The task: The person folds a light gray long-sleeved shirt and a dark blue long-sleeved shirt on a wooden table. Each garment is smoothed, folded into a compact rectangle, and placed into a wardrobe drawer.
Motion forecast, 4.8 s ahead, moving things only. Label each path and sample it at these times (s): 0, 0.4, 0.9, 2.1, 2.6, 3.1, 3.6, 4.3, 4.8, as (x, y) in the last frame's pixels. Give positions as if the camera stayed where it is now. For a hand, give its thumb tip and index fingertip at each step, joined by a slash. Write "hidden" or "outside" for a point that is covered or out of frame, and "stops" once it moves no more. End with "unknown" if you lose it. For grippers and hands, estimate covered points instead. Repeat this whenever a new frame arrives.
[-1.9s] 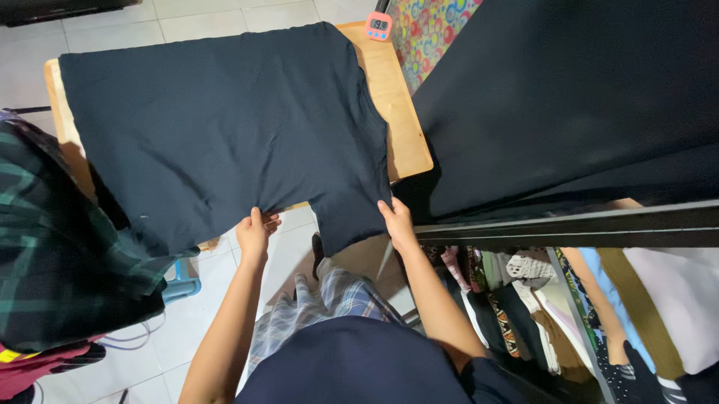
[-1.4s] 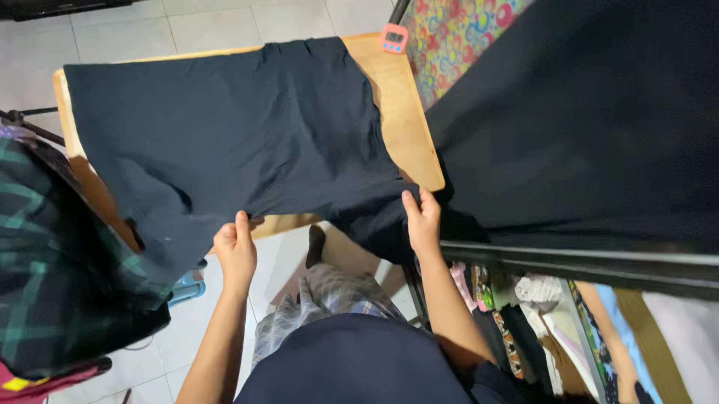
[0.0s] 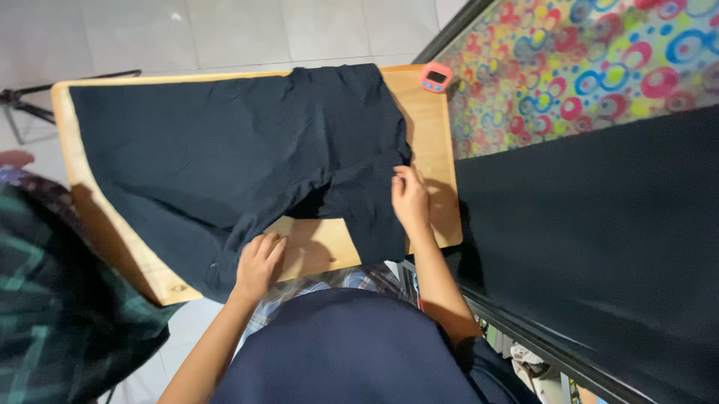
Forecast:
dark blue long-sleeved shirt: (247, 163) (242, 173) (231, 173) (232, 168) (242, 164) (244, 162) (240, 166) (249, 160) (246, 153)
left hand: (280, 256)/(285, 237) (212, 288)/(212, 266) (120, 277)/(135, 260) (95, 245)/(82, 241) (194, 242)/(185, 227) (270, 230)/(267, 208) (336, 180)/(346, 164) (295, 198)/(286, 171) (274, 173)/(269, 155)
right hand: (396, 179)/(397, 169) (293, 213)/(276, 192) (287, 220)/(290, 218) (242, 236)/(243, 235) (358, 232)/(375, 218) (374, 219)/(387, 208) (354, 198)/(361, 161) (400, 170)/(404, 162) (391, 165)/(401, 157)

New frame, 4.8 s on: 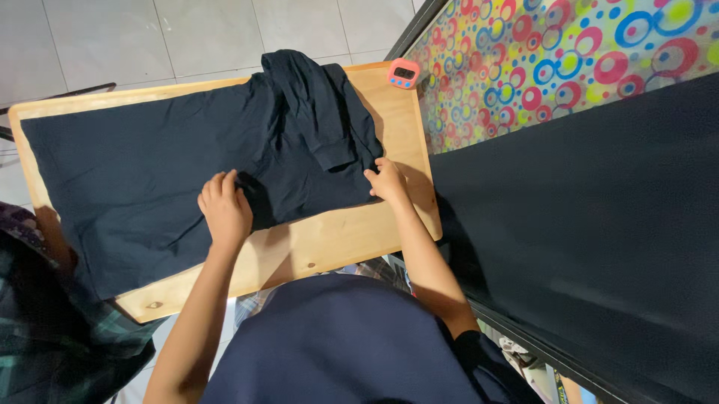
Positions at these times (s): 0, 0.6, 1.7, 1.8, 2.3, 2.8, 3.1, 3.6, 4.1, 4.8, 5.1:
dark blue long-sleeved shirt: (211, 171) (209, 171) (220, 176) (218, 178) (220, 184) (210, 192) (225, 187) (219, 184) (219, 197) (222, 193) (217, 191)
left hand: (240, 191)/(233, 173) (247, 187)/(234, 173) (223, 221)/(217, 212) (224, 239)/(216, 227) (189, 279)/(191, 269) (191, 284)/(173, 264) (204, 275)/(163, 247) (205, 272)/(164, 243) (252, 240)/(259, 227) (218, 238)/(229, 217) (138, 248)/(150, 222)
right hand: (367, 171)/(377, 161) (364, 170)/(370, 165) (393, 194)/(397, 187) (373, 197)/(375, 192) (315, 232)/(313, 229) (281, 220)/(284, 220) (240, 215)/(244, 211) (334, 202)/(339, 186) (302, 214)/(306, 210) (333, 176)/(310, 179) (340, 178)/(346, 182)

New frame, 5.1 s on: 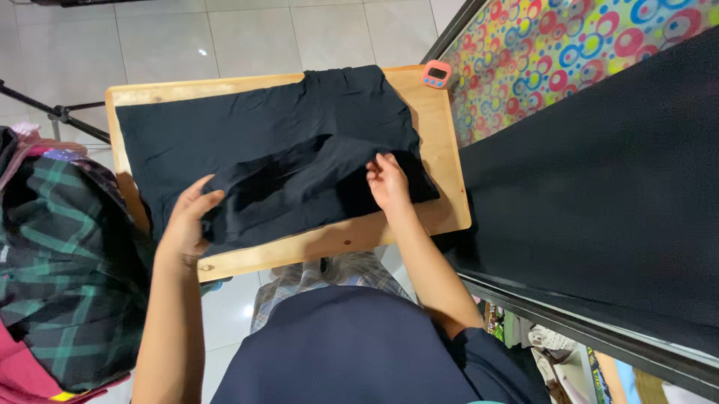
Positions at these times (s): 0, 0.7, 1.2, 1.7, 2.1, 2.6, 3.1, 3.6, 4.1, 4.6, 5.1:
dark blue long-sleeved shirt: (279, 159) (275, 164) (278, 162) (275, 165) (273, 159) (283, 156) (283, 183) (280, 187) (270, 181) (276, 185) (291, 218)
left hand: (220, 196)/(228, 177) (192, 199)/(195, 198) (246, 206)/(236, 191) (324, 152)/(319, 145) (327, 133)/(322, 137) (300, 175)/(285, 153) (296, 203)/(282, 180) (294, 210)/(282, 188) (238, 129)/(239, 113) (230, 130)/(228, 127) (242, 228)/(236, 212)
right hand: (380, 159)/(385, 163) (360, 200)/(365, 209) (363, 186)/(360, 188) (420, 180)/(421, 172) (426, 186)/(422, 180) (386, 155)/(388, 141) (377, 186)/(387, 164) (387, 161)/(400, 142) (372, 93)/(383, 82) (381, 82)/(382, 81) (405, 189)/(406, 191)

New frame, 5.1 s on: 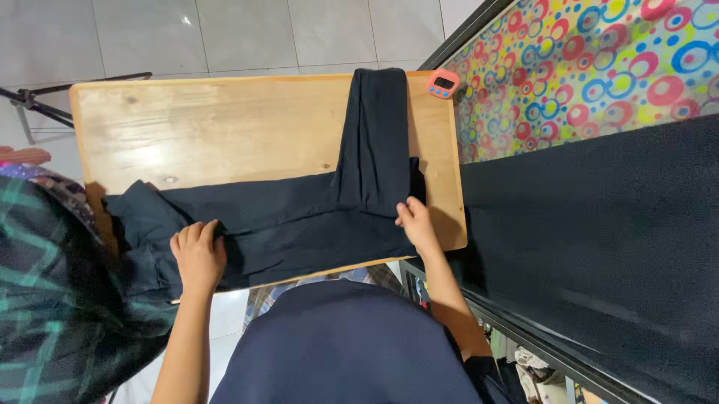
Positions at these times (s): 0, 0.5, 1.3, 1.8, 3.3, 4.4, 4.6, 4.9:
dark blue long-sleeved shirt: (275, 228) (278, 226) (279, 224) (271, 229) (289, 219) (283, 214) stops
left hand: (221, 238)/(215, 220) (210, 239)/(216, 219) (158, 226)/(157, 229) (204, 231)/(202, 218) (346, 179)/(335, 181) (341, 184)/(328, 177) (336, 190)/(330, 183) (324, 206)/(322, 199)
right hand: (399, 200)/(401, 202) (306, 208)/(302, 197) (258, 219)/(258, 210) (284, 199)/(284, 191) (414, 157)/(419, 160) (398, 156)/(406, 148) (385, 140)/(399, 132) (377, 137)/(369, 131)

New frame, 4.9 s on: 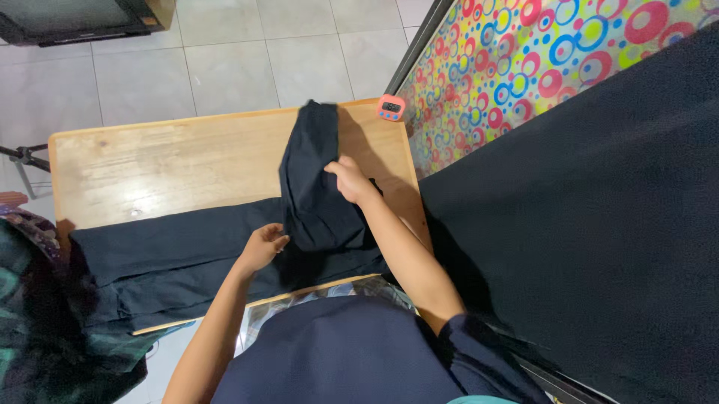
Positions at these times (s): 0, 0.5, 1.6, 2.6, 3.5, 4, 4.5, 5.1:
dark blue long-sleeved shirt: (242, 247) (231, 259) (234, 258) (234, 247) (227, 252) (232, 248) (222, 248) (230, 248)
left hand: (287, 238)/(287, 231) (281, 215)/(312, 206) (114, 306)/(157, 250) (118, 286)/(121, 289) (150, 276)/(128, 252) (166, 267)/(141, 244) (285, 252)/(278, 246) (275, 269)/(281, 262)
right hand: (327, 168)/(320, 163) (339, 253)/(321, 246) (334, 229)/(328, 218) (234, 229)/(232, 213) (177, 270)/(168, 242) (322, 206)/(326, 192) (334, 180)/(336, 175) (352, 184)/(355, 182)

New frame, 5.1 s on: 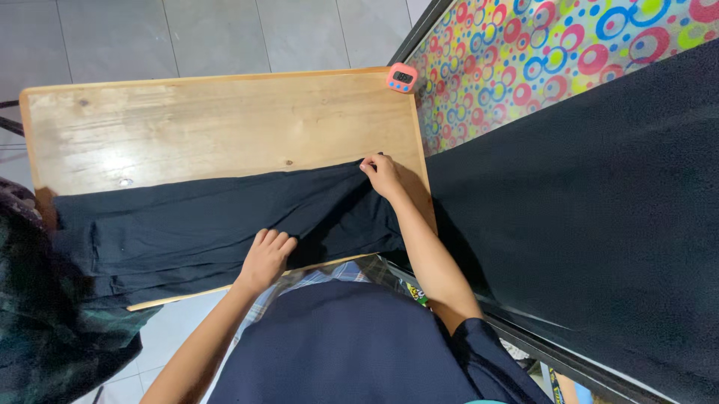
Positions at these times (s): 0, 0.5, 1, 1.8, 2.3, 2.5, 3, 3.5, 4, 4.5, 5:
dark blue long-sleeved shirt: (236, 228) (236, 227) (239, 226) (241, 228) (240, 227) (240, 226) (241, 228) (266, 202) (259, 208) (207, 209) (257, 208)
left hand: (285, 251)/(292, 245) (285, 220)/(271, 191) (289, 217)/(269, 184) (288, 215)/(268, 182) (289, 214)/(267, 181) (289, 213)/(268, 180) (283, 249)/(272, 217) (252, 219)/(232, 194) (143, 229)/(107, 238) (67, 221)/(40, 204) (185, 236)/(176, 200)
right hand: (362, 165)/(365, 163) (334, 179)/(342, 161) (390, 159)/(395, 149) (393, 176)/(395, 175) (397, 157)/(402, 153) (397, 150)/(401, 147) (331, 220)/(336, 194) (351, 188)/(355, 171) (211, 232)/(201, 211) (153, 230)/(148, 203) (260, 192)/(258, 190)

